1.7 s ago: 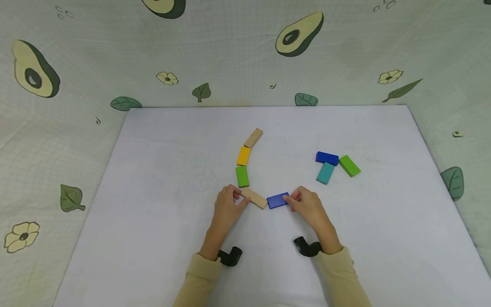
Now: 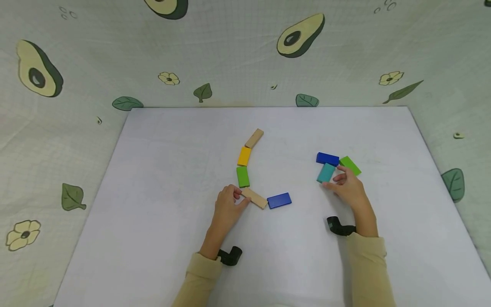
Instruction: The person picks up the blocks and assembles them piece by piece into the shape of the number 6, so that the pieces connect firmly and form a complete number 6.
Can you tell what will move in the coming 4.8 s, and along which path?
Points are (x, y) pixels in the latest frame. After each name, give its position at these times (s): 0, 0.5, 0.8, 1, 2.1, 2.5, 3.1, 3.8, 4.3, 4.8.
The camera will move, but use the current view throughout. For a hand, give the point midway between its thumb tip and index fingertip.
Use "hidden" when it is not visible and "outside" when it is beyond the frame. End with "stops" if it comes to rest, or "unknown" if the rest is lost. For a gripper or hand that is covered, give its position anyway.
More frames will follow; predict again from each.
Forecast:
teal block: (326, 174) (326, 174) (326, 174) (326, 174) (322, 177) (315, 179) (305, 179) (295, 181) stops
right hand: (335, 175) (334, 176) (333, 176) (334, 176) (330, 179) (323, 182) (313, 183) (302, 179) (295, 178) (298, 181)

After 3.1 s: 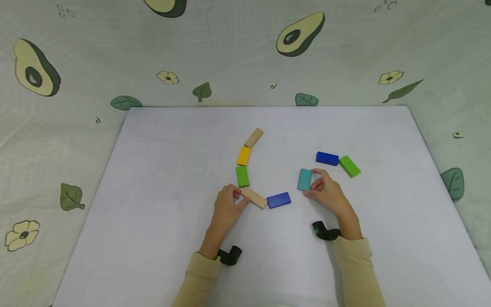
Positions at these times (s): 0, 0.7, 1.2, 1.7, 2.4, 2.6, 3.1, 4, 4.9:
teal block: (305, 179) (294, 180) (289, 181) stops
right hand: (313, 182) (301, 178) (295, 177) (297, 180) (296, 179) (296, 179) (296, 178) (333, 163) (356, 170)

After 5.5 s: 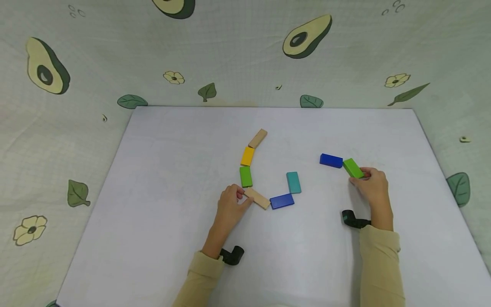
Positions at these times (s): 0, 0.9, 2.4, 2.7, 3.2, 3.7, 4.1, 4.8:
green block: (354, 169) (355, 168) (310, 162) (301, 161) (290, 161) (281, 161) (280, 162) (278, 165)
right hand: (362, 175) (363, 174) (317, 167) (308, 166) (296, 165) (287, 164) stops

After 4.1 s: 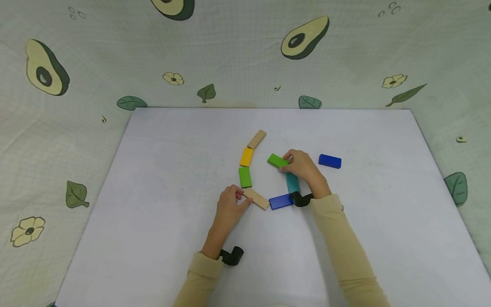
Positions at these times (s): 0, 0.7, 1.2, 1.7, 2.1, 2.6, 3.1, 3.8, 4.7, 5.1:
right hand: (285, 165) (287, 163) (288, 163) (289, 165) (289, 165) (292, 159) (316, 149) (337, 158) (340, 163) (341, 163)

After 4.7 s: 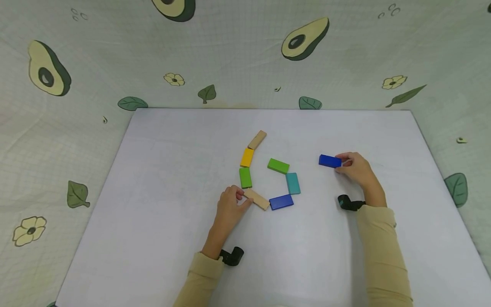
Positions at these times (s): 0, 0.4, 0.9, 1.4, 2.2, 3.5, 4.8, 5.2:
dark blue block: (330, 161) (330, 162) (328, 160) (318, 154) (286, 151) (257, 157) (260, 164) (260, 165)
left hand: (248, 200) (248, 200) (248, 200) (248, 200) (249, 200) (248, 199) (247, 196) (234, 170)
right hand: (340, 163) (341, 164) (338, 163) (328, 156) (296, 153) (261, 153) (269, 160) (270, 161)

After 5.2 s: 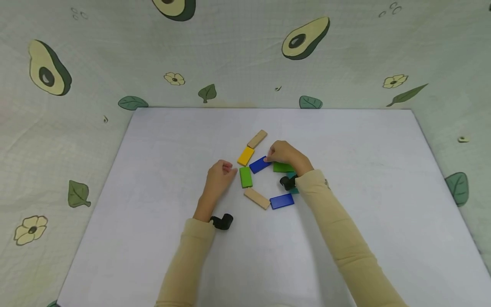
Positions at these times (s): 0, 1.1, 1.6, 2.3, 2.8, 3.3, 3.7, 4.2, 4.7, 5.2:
teal block: (293, 180) (293, 180) (293, 180) (293, 180) (293, 180) (293, 180) (293, 180) (293, 180) (295, 185) (298, 189)
left hand: (235, 169) (240, 164) (240, 164) (249, 145) (250, 145) (252, 145) (252, 145) (249, 144) (243, 155) (239, 175)
right hand: (270, 161) (271, 162) (272, 163) (292, 164) (293, 165) (293, 167) (294, 168) (293, 168) (299, 182) (302, 185)

